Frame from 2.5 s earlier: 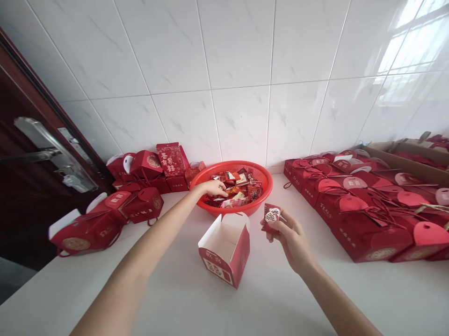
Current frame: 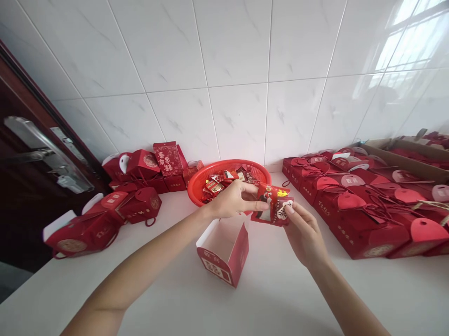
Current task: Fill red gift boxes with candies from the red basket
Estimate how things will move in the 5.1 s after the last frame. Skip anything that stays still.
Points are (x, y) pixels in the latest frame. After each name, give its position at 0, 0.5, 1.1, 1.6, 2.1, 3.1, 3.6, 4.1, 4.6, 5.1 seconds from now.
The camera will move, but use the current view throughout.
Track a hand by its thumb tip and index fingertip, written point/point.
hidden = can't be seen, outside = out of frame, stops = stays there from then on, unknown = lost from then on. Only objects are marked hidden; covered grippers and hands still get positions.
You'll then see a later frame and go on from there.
red snack packet with yellow print and a figure: (267, 204) (273, 206) (270, 211) stops

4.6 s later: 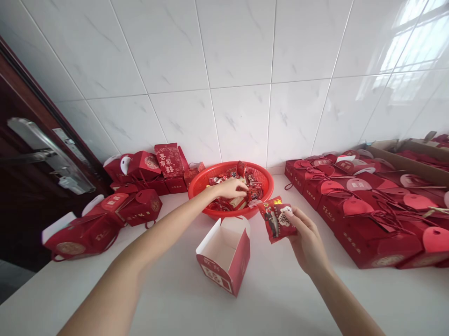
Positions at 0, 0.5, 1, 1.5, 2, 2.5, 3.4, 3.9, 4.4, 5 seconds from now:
dark red candy packet with white label: (285, 218) (287, 218) (287, 219) (280, 309) (280, 309) (269, 308) (266, 296) (265, 285) (282, 236) (270, 237)
red snack packet with yellow print and a figure: (273, 219) (273, 219) (273, 220) (276, 222) (274, 263) (256, 273) (261, 260) (259, 264) (277, 226) (268, 224)
left hand: (243, 195)/(248, 194) (223, 203)/(230, 200) (236, 208)/(245, 191) (233, 191)/(238, 189) (236, 211)/(230, 203) (229, 202)/(232, 197) (221, 187)/(225, 180) (217, 190)/(225, 182) (213, 190)/(222, 177) (205, 222)/(208, 219)
right hand: (284, 210)/(277, 211) (284, 209)/(278, 212) (284, 210)/(277, 213) (283, 211)/(278, 213) (265, 267)/(266, 262) (266, 314)/(249, 284) (269, 310)/(250, 268) (274, 291)/(252, 273) (274, 242)/(276, 231) (259, 238)/(266, 226)

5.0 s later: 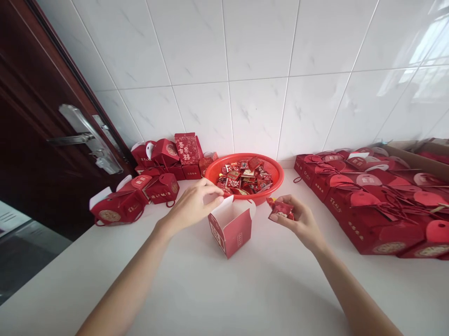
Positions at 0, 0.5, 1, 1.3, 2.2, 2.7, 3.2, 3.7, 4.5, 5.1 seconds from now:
red gift box with cream label: (231, 228) (251, 241) (245, 238) (243, 240) (236, 239) (236, 239) (236, 239) (236, 239) (240, 239) (248, 249)
dark red candy packet with white label: (281, 213) (270, 203) (235, 246) stops
red snack packet with yellow print and a figure: (278, 204) (266, 191) (253, 205) (233, 217) (241, 188) (241, 189) (242, 194) (243, 190) (249, 194) (252, 232)
left hand: (224, 199)/(225, 198) (233, 242)/(253, 208) (230, 242)/(255, 217) (230, 242)/(240, 232) (238, 198)/(243, 188) (237, 194)/(242, 186) (229, 185)/(235, 185) (235, 192)/(239, 184) (238, 224)/(233, 232) (232, 267)/(244, 233)
right hand: (270, 214)/(276, 207) (259, 211)/(267, 194) (252, 225)/(251, 203) (244, 232)/(236, 216) (252, 196)/(248, 193) (254, 188)/(253, 195) (257, 189)/(255, 200) (252, 190)/(257, 188) (258, 195)/(264, 195) (262, 227)/(255, 227)

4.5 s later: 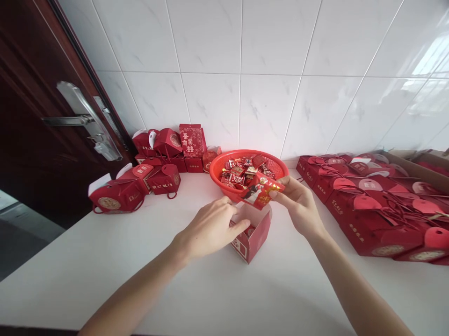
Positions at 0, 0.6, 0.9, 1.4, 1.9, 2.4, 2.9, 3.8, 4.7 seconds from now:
red gift box with cream label: (251, 234) (257, 244) (257, 243) (252, 241) (250, 240) (253, 236) (251, 235) (256, 236) (270, 237)
red snack packet with yellow print and a figure: (262, 190) (262, 228) (259, 237) (249, 239) (246, 238) hidden hidden hidden hidden
left hand: (248, 219)/(241, 227) (241, 261)/(251, 229) (234, 258)/(250, 215) (234, 258)/(255, 207) (234, 250)/(254, 204) (244, 239)/(251, 197) (240, 243)/(245, 236) (262, 235)/(260, 207) (268, 249)/(273, 218)
right hand: (271, 191)/(276, 192) (272, 224)/(266, 223) (277, 229)/(270, 235) (267, 234)/(273, 238) (254, 246)/(253, 251) (265, 223)/(264, 207) (264, 223)/(263, 206) (264, 226)/(257, 215) (273, 221)/(269, 227)

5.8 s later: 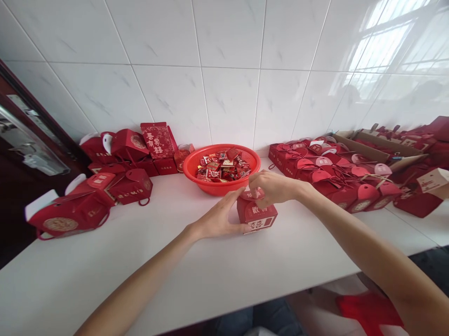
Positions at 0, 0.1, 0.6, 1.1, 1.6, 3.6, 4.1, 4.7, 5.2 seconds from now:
red gift box with cream label: (257, 214) (257, 217) (255, 214) (256, 211) (371, 238) hidden hidden hidden hidden
red gift box with cord handle: (69, 214) (69, 214) (69, 214) (69, 214) (69, 214) (69, 214) (102, 214) (241, 203) (241, 211)
left hand: (255, 230)/(255, 193) (257, 230)/(258, 197) (258, 230)/(254, 201) (259, 232)/(255, 200) (255, 234)/(257, 217) unknown
right hand: (259, 202)/(258, 203) (260, 204)/(261, 206) (250, 213)/(251, 200) (247, 213)/(256, 195) (385, 229)/(383, 214) (242, 248)/(239, 256) (240, 243)/(237, 253) (253, 208)/(252, 196) (254, 202)/(254, 192)

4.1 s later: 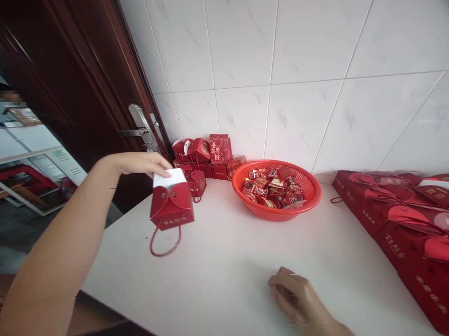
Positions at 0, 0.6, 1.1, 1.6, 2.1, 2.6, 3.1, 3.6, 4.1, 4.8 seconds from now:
red gift box with cord handle: (172, 203) (291, 243) (289, 252) (278, 251) (278, 256) (284, 259) (281, 254) (279, 253) stops
left hand: (173, 166)/(162, 171) (283, 212)/(298, 209) (293, 232)/(295, 228) (277, 231)/(285, 230) (252, 243)/(279, 222) (256, 263)/(273, 223) (256, 254)/(268, 217) (251, 251)/(262, 212) (257, 193)/(260, 188) (262, 188)/(269, 192)
right hand: (276, 291)/(271, 302) (305, 257)/(307, 241) (308, 249)/(311, 236) (305, 251)/(292, 238) (303, 264)/(299, 257) (307, 287)/(297, 267) (293, 278)/(296, 228) (300, 285)/(302, 226) (328, 252)/(315, 225) (313, 249)/(307, 233)

